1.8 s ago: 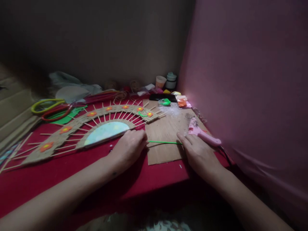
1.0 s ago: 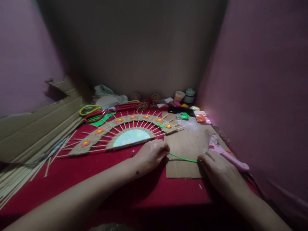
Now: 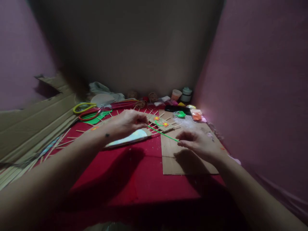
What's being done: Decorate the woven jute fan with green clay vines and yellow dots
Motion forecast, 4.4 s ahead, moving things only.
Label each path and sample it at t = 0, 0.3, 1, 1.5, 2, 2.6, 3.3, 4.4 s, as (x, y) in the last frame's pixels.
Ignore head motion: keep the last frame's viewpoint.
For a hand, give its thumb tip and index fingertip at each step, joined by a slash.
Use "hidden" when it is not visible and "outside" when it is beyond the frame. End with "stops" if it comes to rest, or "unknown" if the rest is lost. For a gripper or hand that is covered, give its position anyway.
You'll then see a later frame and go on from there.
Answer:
thin green clay strand: (163, 133) (144, 120) (136, 116) (137, 117) (140, 118) (139, 117) stops
left hand: (148, 126)/(146, 129) (130, 115)/(129, 116) (125, 113)/(125, 114) (126, 114)/(126, 115) (127, 113)/(127, 115) (126, 113)/(127, 114) (126, 113)/(127, 114) (129, 113)/(130, 115)
right hand: (179, 142)/(177, 142) (157, 123)/(155, 122) (148, 117)/(147, 117) (150, 118)/(148, 119) (153, 115)/(150, 115) (153, 118)/(149, 117) (151, 117)/(148, 117) (142, 117)/(140, 117)

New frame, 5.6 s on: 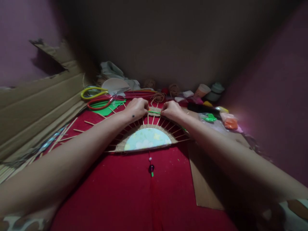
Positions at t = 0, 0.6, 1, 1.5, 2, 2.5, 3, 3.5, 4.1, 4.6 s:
left hand: (146, 112)/(148, 111) (147, 111)/(149, 112) (146, 110)/(148, 112) (147, 111)/(147, 115) (148, 110)/(148, 113) (146, 111)/(148, 112) (146, 108)/(148, 108) (146, 107)/(147, 107) (157, 112)/(159, 113) (155, 111)/(158, 113)
right hand: (163, 113)/(162, 113) (163, 114)/(161, 114) (163, 113)/(161, 112) (171, 115)/(169, 115) (160, 112)/(155, 113) (161, 113)/(155, 114) (165, 111)/(160, 110) (164, 113)/(163, 114) (162, 112)/(163, 113) (162, 112)/(163, 114)

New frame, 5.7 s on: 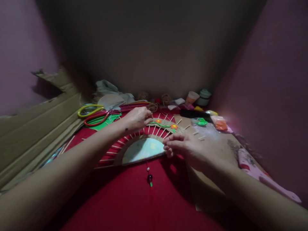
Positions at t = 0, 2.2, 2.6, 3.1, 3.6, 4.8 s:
thin green clay strand: (163, 126) (149, 122) (151, 121) (149, 122) (169, 127) (168, 129)
woven jute fan with orange flowers: (141, 136) (137, 134) (140, 133) (136, 135) (133, 134) (133, 136)
left hand: (152, 120)/(151, 122) (175, 141)/(174, 127) (175, 136)/(175, 124) (174, 141)/(172, 132) (170, 131)/(168, 127) (168, 139)/(165, 134)
right hand: (166, 145)/(165, 145) (178, 127)/(168, 125) (183, 127)/(175, 120) (180, 130)/(176, 120) (181, 130)/(174, 124) (181, 132)/(173, 124)

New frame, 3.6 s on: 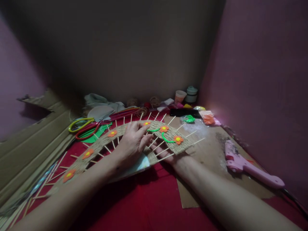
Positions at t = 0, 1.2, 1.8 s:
left hand: (152, 135)/(152, 131) (153, 143)/(151, 138) (150, 139)/(150, 133)

